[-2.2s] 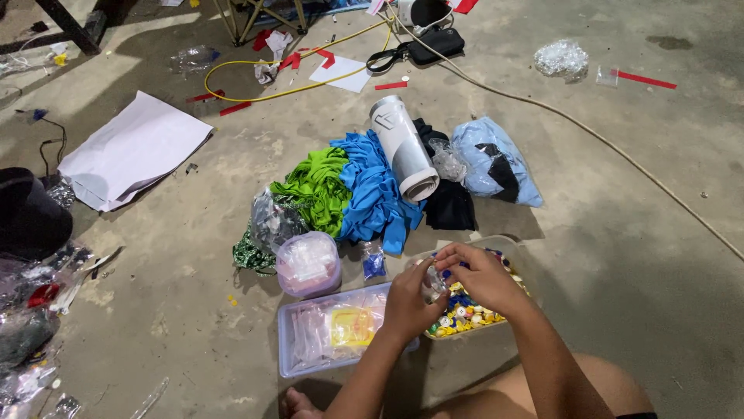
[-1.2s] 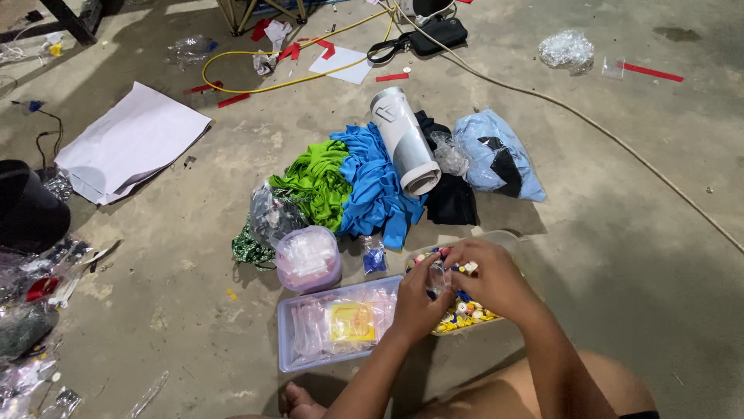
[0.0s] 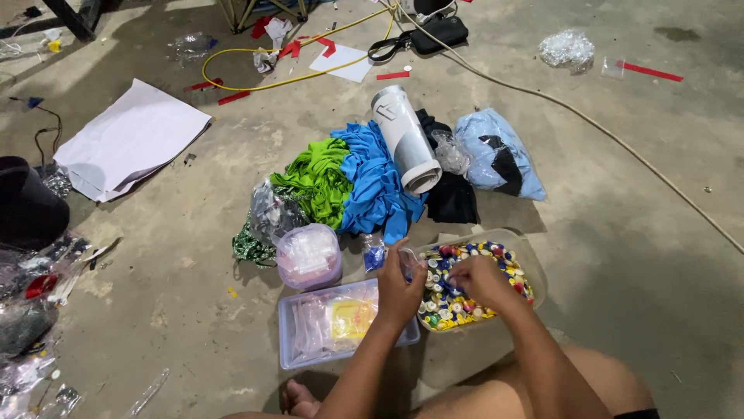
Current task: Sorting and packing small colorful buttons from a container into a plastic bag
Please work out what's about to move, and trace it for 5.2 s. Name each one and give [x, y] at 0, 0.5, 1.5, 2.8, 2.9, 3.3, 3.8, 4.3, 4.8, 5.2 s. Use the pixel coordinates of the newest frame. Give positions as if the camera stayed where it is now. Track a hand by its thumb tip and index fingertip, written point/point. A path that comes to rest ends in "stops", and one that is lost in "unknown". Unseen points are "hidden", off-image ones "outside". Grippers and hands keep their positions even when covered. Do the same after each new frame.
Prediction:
small clear plastic bag: [409, 263] [430, 268] [434, 276] [426, 270] [418, 270] [407, 263] [406, 262] [413, 266] [432, 274] [433, 274]
left hand: [424, 267]/[410, 240] [441, 280]/[431, 249] [446, 276]/[439, 250] [437, 273]/[428, 248] [432, 270]/[418, 243] [426, 261]/[407, 238] [424, 261]/[407, 241] [431, 267]/[414, 244] [442, 276]/[433, 249] [446, 276]/[434, 249]
right hand: [453, 283]/[448, 277] [465, 253]/[465, 246] [438, 269]/[443, 265] [462, 253]/[476, 252] [480, 257]/[488, 248] [456, 291]/[448, 274] [447, 286]/[442, 282] [456, 265]/[456, 256] [439, 265]/[431, 263] [445, 267]/[436, 263]

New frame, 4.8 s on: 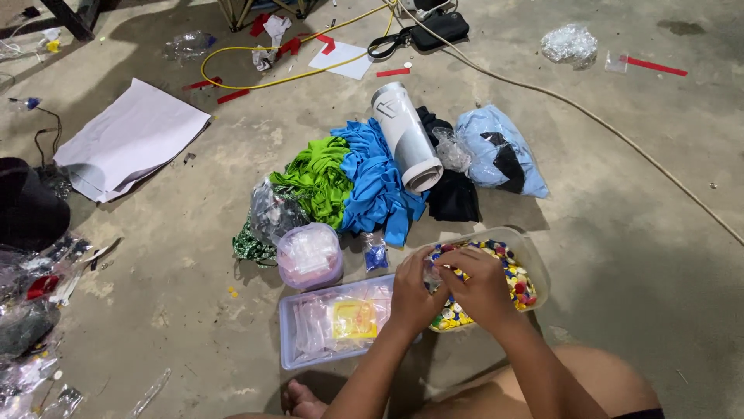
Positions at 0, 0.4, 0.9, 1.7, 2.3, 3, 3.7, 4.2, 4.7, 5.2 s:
small clear plastic bag: [432, 274] [433, 274] [435, 270] [437, 274] [417, 260] [418, 265] [442, 273] [447, 279] stops
left hand: [443, 276]/[434, 249] [448, 275]/[435, 249] [446, 276]/[438, 251] [451, 280]/[439, 246] [430, 264]/[414, 235] [436, 267]/[417, 234] [451, 285]/[439, 248] [457, 288]/[447, 250] stops
right hand: [440, 265]/[432, 263] [446, 266]/[437, 263] [445, 275]/[446, 261] [456, 279]/[443, 275] [472, 295]/[465, 290] [468, 275]/[464, 274] [456, 267]/[451, 264] [461, 274]/[456, 272] [464, 268]/[456, 272] [466, 267]/[455, 273]

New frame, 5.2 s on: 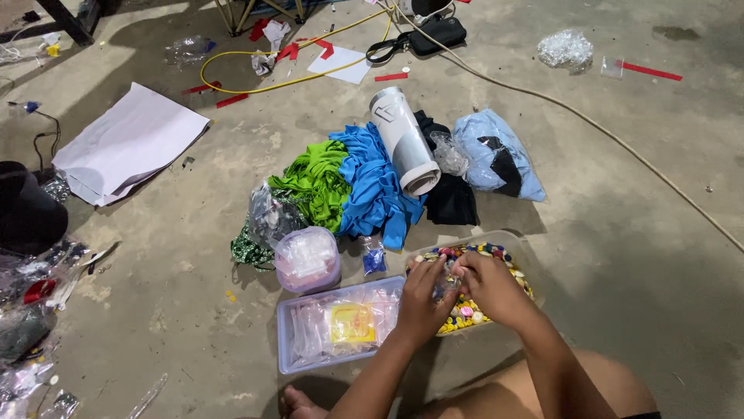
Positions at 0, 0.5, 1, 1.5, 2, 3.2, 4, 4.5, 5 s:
small clear plastic bag: [446, 283] [444, 289] [399, 260] [399, 260] [404, 261] stops
left hand: [455, 288]/[446, 257] [462, 291]/[453, 259] [411, 259]/[387, 226] [417, 258]/[383, 226] [420, 259]/[390, 226] [423, 260]/[397, 230] stops
right hand: [464, 270]/[454, 275] [450, 282]/[449, 277] [474, 282]/[464, 276] [443, 282]/[440, 264] [448, 277]/[445, 273] [443, 280]/[440, 278] [446, 270]/[445, 267] [445, 273]/[440, 273] [438, 290]/[439, 288]

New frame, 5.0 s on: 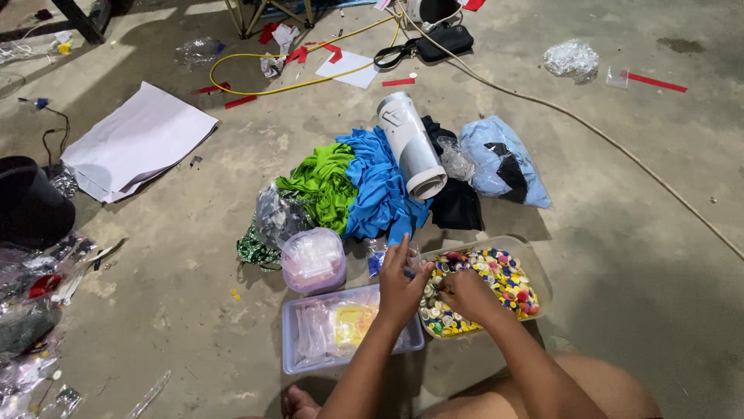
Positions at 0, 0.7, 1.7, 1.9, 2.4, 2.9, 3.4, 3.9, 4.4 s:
small clear plastic bag: [413, 263] [417, 266] [440, 278] [442, 278] [441, 281] [442, 280] [437, 276] [450, 285] [446, 284]
handful of blue buttons: hidden [466, 280] [466, 265] [465, 267] [457, 273] hidden hidden hidden hidden
left hand: [432, 264]/[407, 234] [436, 269]/[412, 235] [459, 283]/[445, 259] [454, 286]/[446, 262] [452, 287]/[446, 266] [461, 286]/[447, 259] [456, 286]/[450, 249] [448, 278]/[442, 262] [455, 295]/[449, 267]
right hand: [442, 294]/[443, 291] [476, 260]/[461, 267] [492, 244]/[458, 233] [488, 246]/[455, 234] [482, 250]/[448, 228] [506, 243]/[474, 214] [442, 280]/[437, 278] [474, 272]/[468, 276] [462, 276]/[457, 277]

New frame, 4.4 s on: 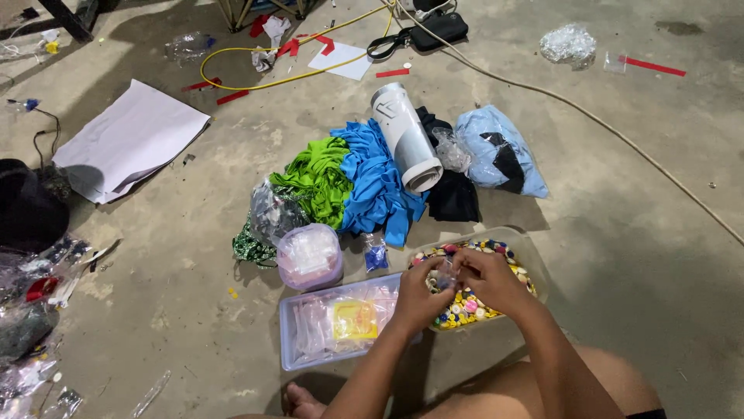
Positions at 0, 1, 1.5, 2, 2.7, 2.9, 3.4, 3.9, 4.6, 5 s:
small clear plastic bag: [443, 277] [432, 271] [443, 275] [445, 282] [444, 276] [431, 267] [417, 262] stops
left hand: [453, 288]/[446, 260] [447, 277]/[434, 260] [455, 288]/[443, 266] [457, 287]/[449, 272] [461, 284]/[444, 269] [449, 275]/[432, 260] [437, 267]/[417, 251] stops
right hand: [459, 268]/[455, 269] [485, 271]/[481, 269] [464, 267]/[462, 265] [455, 276]/[457, 271] [479, 264]/[465, 252] [492, 272]/[486, 267] [462, 283]/[456, 281] [469, 267]/[464, 255] [458, 295]/[448, 294] [452, 299]/[448, 299]

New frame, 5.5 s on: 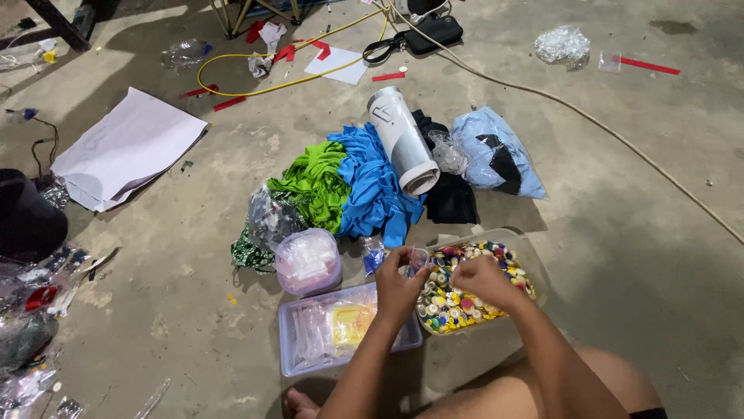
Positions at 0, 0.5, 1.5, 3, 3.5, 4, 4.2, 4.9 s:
small clear plastic bag: [415, 262] [417, 262] [444, 280] [409, 256] stops
left hand: [433, 266]/[417, 251] [434, 266]/[418, 252] [454, 287]/[444, 273] [424, 261]/[408, 247] stops
right hand: [453, 281]/[451, 285] [451, 294]/[453, 290] [467, 278]/[450, 268] [426, 259]/[431, 261] [432, 262]/[435, 258] [453, 258]/[456, 262] [457, 260]/[455, 258] [451, 261]/[448, 267]

